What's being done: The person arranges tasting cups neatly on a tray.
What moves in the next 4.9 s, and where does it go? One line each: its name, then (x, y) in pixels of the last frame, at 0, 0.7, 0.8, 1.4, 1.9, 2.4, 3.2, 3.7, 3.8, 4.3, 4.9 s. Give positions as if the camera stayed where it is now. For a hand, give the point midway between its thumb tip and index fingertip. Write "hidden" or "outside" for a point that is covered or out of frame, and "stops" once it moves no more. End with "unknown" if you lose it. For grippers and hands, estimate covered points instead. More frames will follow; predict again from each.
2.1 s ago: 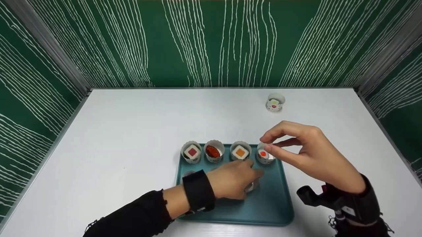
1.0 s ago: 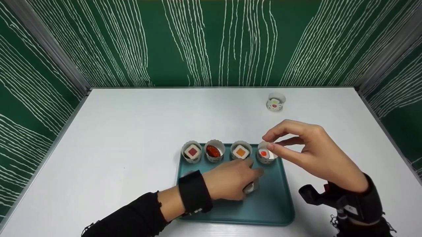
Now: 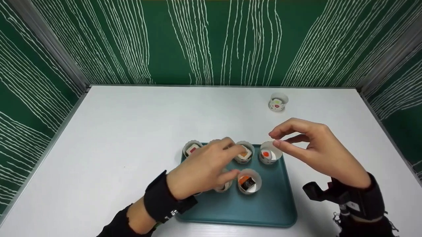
left hand: (253, 161) (221, 141) (218, 140) stops
right hand: (281, 140) (281, 136) (281, 134) (286, 113) (288, 101) (283, 98) (281, 97) (281, 99) (282, 99) (285, 101) (288, 100)

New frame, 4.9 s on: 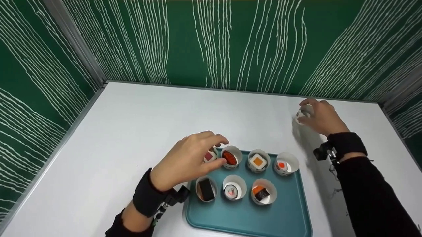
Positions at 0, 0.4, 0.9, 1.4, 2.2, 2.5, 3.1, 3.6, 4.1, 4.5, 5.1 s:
patterned paper cup with green-centered sushi: (305, 113) (309, 117) (313, 125) (314, 130) (315, 139) (314, 142) (309, 149) (300, 156) (292, 161) (290, 161) (284, 158)
left hand: (235, 152) (236, 151) (239, 150) (241, 150) (245, 153) (251, 154) (269, 154) (282, 157) (288, 159) (287, 159) (282, 154)
right hand: (307, 111) (311, 114) (314, 121) (314, 126) (315, 135) (314, 137) (310, 145) (301, 152) (291, 156) (289, 156) (293, 156)

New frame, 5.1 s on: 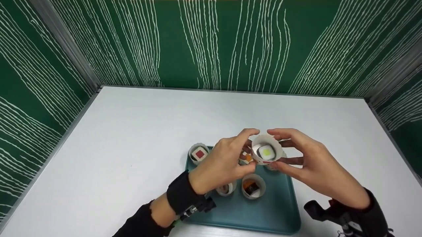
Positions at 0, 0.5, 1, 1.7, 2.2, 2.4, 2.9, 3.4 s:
patterned paper cup with green-centered sushi: (266, 150) (260, 152) (259, 155) (272, 165) (283, 179) (286, 183) (288, 188) (288, 189)
left hand: (267, 147) (272, 151) (278, 154) (287, 166) (295, 182) (297, 186) (297, 192) (297, 191)
right hand: (277, 149) (280, 151) (282, 161) (312, 154) (320, 152) (319, 153) (312, 153) (309, 155)

